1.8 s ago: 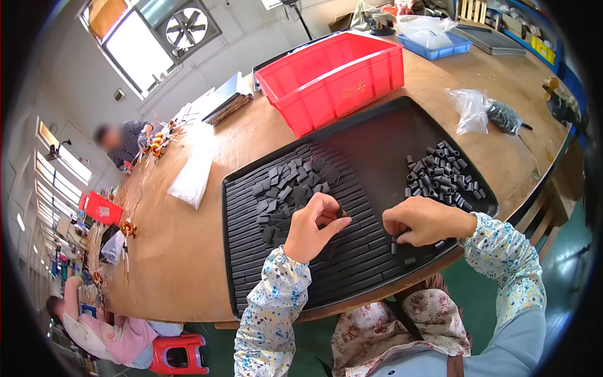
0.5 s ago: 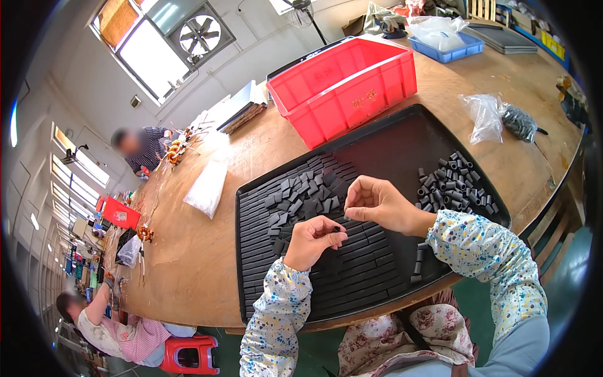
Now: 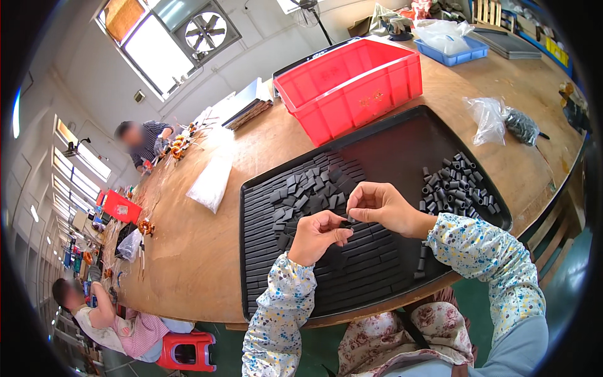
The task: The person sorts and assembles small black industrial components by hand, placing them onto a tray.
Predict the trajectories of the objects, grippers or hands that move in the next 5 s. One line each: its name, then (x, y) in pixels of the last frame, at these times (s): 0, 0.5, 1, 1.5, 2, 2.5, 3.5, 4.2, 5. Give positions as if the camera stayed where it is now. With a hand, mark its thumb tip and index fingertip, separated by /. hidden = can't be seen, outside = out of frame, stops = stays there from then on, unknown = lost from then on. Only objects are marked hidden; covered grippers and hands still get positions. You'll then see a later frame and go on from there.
flat black sleeve: (345, 225) (364, 216) (354, 152) hidden hidden hidden hidden hidden hidden
flat black sleeve: hidden hidden hidden hidden hidden hidden (312, 202) (352, 225) (368, 216)
left hand: (349, 232)/(346, 225) (349, 227)/(350, 222) (280, 200)/(266, 188) (315, 200)/(313, 186) (284, 209)/(281, 192) (335, 260)/(313, 221) (310, 198)/(301, 199) (355, 232)/(348, 220) (352, 229)/(355, 218)
right hand: (351, 211)/(354, 210) (354, 222)/(353, 218) (354, 148)/(355, 147) (358, 152)/(359, 147) (412, 219)/(410, 206) (402, 205)/(401, 194) (362, 224)/(364, 214) (366, 224)/(360, 220) (362, 222)/(360, 216)

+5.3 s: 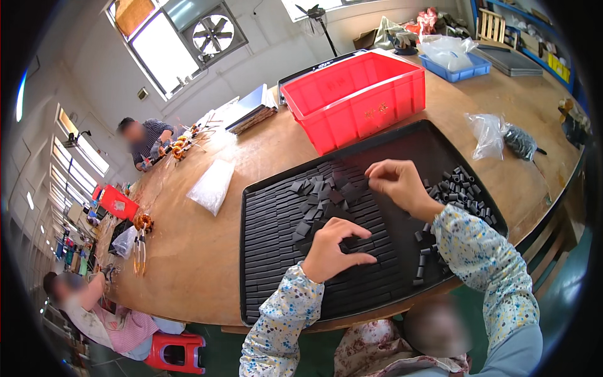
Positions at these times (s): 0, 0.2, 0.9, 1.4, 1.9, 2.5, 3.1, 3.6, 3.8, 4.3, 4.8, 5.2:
flat black sleeve: (367, 179) (361, 155) hidden hidden hidden hidden hidden hidden hidden hidden hidden hidden
flat black sleeve: (347, 246) (361, 255) (344, 248) (344, 223) (349, 226) (368, 224) (356, 149) hidden hidden hidden hidden hidden
small dark grey tube: hidden hidden hidden (372, 201) (356, 219) hidden hidden hidden hidden hidden hidden hidden
flat black sleeve: hidden hidden hidden hidden hidden hidden (371, 262) (361, 256) (371, 246) (382, 253) (385, 268) (388, 269)
small dark grey tube: hidden hidden hidden hidden hidden hidden hidden hidden hidden (421, 245) (393, 260) (393, 262)
left hand: (371, 257)/(366, 236) (373, 265)/(371, 251) (360, 257)/(351, 249) (349, 226)/(342, 218) (351, 232)/(347, 227) (354, 237)/(355, 230) (379, 275)/(378, 254) (372, 263)/(368, 246) (374, 254)/(372, 237) (381, 262)/(381, 247) (380, 277)/(381, 268) (388, 274)/(386, 266)
right hand: (370, 182)/(369, 179) (362, 150)/(364, 148) (399, 216)/(407, 201) (375, 207)/(375, 199) (360, 219)/(360, 214) (361, 233)/(359, 226) (354, 148)/(357, 146) (383, 206)/(379, 202) (422, 283)/(414, 280) (422, 250)/(426, 244) (399, 257)/(401, 252) (396, 258)/(397, 256)

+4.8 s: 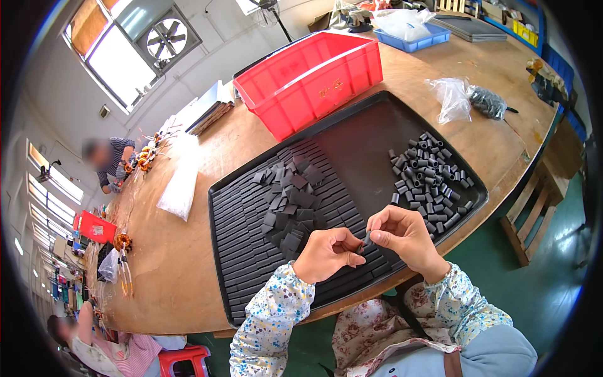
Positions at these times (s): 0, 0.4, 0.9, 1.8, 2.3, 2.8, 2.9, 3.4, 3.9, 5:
flat black sleeve: (361, 248) (364, 248) (362, 241) (403, 258) (396, 261) (396, 261) (396, 261) hidden hidden hidden
flat black sleeve: hidden hidden hidden (324, 239) (331, 239) (347, 235) (352, 244) (354, 249) (384, 244) (392, 252)
small dark grey tube: hidden hidden hidden hidden hidden (389, 218) (374, 226) (360, 242) hidden hidden
left hand: (359, 257)/(357, 248) (365, 253)/(363, 245) (358, 252)/(357, 242) (335, 245)/(327, 232) (333, 243)/(328, 232) (347, 243)/(344, 230) (350, 254)/(350, 240) (355, 257)/(353, 249) (301, 211)/(296, 215) (329, 236)/(324, 232)
right hand: (373, 234)/(374, 229) (370, 235)/(371, 234) (368, 242)/(370, 233) (405, 253)/(406, 249) (420, 230)/(421, 227) (388, 224)/(388, 215) (375, 234)/(381, 223) (363, 245)/(364, 238) (390, 237)/(393, 230) (389, 208)/(389, 202)

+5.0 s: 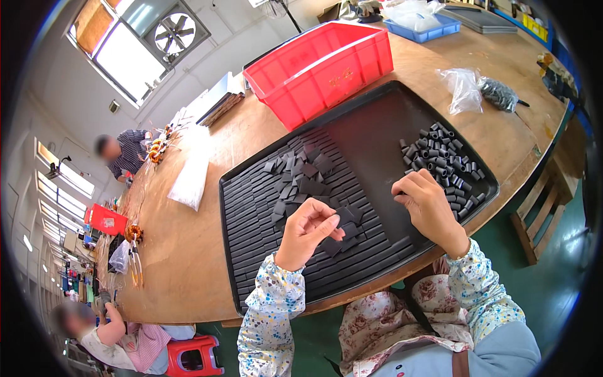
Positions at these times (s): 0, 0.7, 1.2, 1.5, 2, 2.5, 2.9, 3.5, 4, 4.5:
flat black sleeve: (337, 222) (354, 237) (360, 239) (363, 230) (364, 235) (359, 230) (361, 241) (388, 214) (398, 236) (395, 238)
small dark grey tube: (399, 195) (371, 226) hidden hidden hidden (375, 227) (373, 234) hidden hidden hidden
flat black sleeve: hidden hidden hidden hidden hidden hidden hidden hidden (297, 259) (282, 265)
left hand: (339, 226)/(334, 222) (352, 247)/(348, 239) (356, 239)/(357, 232) (357, 231)/(337, 238) (358, 241)/(348, 250) (366, 244)/(359, 233) (364, 252)/(353, 246) (340, 222)/(344, 216) (298, 215)/(299, 211) (299, 262)/(287, 256)
right hand: (399, 199)/(400, 193) (375, 225)/(378, 217) (369, 247)/(358, 236) (375, 230)/(371, 222) (375, 233)/(374, 226) (376, 233)/(374, 220) (374, 236)/(374, 220) (396, 216)/(398, 207) (396, 233)/(399, 231) (423, 218)/(424, 209)

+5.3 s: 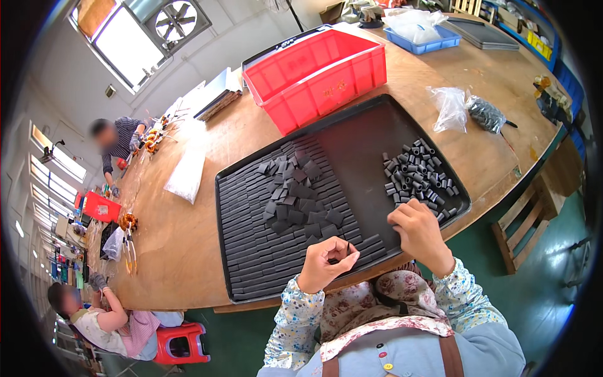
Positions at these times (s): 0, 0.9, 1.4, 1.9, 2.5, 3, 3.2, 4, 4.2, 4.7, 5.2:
flat black sleeve: (347, 251) (371, 227) (368, 234) (368, 234) hidden hidden hidden hidden hidden hidden hidden
flat black sleeve: hidden hidden (304, 247) (315, 247) (342, 245) (348, 251) (345, 251) (352, 236) (367, 229) (365, 226) hidden
small dark grey tube: hidden hidden hidden hidden (364, 233) (353, 251) hidden hidden hidden hidden hidden
flat black sleeve: hidden hidden hidden hidden hidden hidden hidden hidden (321, 240) (306, 238) (328, 232)
left hand: (354, 256)/(343, 258) (329, 245)/(322, 231) (319, 250)/(307, 237) (324, 245)/(313, 252) (347, 246)/(339, 247) (345, 253)/(340, 246) (346, 259)/(342, 250) (339, 249)/(339, 240) (336, 244)/(331, 230) (320, 233)/(319, 230) (333, 236)/(328, 232)
right hand: (400, 225)/(394, 222) (378, 226)/(379, 219) (379, 227)/(380, 220) (397, 230)/(392, 225) (365, 238)/(368, 227) (356, 259)/(344, 246) (353, 261)/(345, 248) (361, 235)/(362, 230) (368, 223)/(368, 220) (385, 216)/(387, 209) (394, 223)/(394, 207)

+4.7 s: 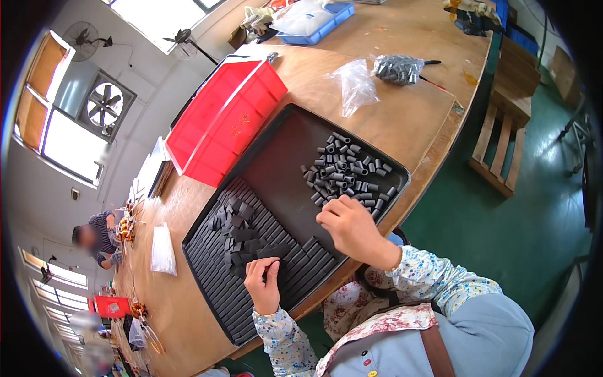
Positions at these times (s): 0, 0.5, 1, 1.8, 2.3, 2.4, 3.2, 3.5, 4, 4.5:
flat black sleeve: (267, 272) (281, 261) (266, 269) hidden hidden hidden hidden hidden hidden hidden
left hand: (277, 263)/(275, 260) (287, 262)/(280, 261) (278, 262)/(272, 264) (276, 249)/(271, 234) (219, 263)/(221, 255) (218, 263)/(220, 255) (234, 256)/(235, 247) (259, 248)/(259, 238) (288, 251)/(285, 241) (297, 263)/(288, 253)
right hand: (326, 226)/(323, 219) (340, 227)/(332, 213) (312, 229)/(313, 222) (288, 244)/(293, 239) (285, 245)/(290, 238) (288, 244)/(287, 231) (282, 254)/(279, 226) (280, 259)/(273, 225) (303, 235)/(309, 238) (309, 264)/(297, 258)

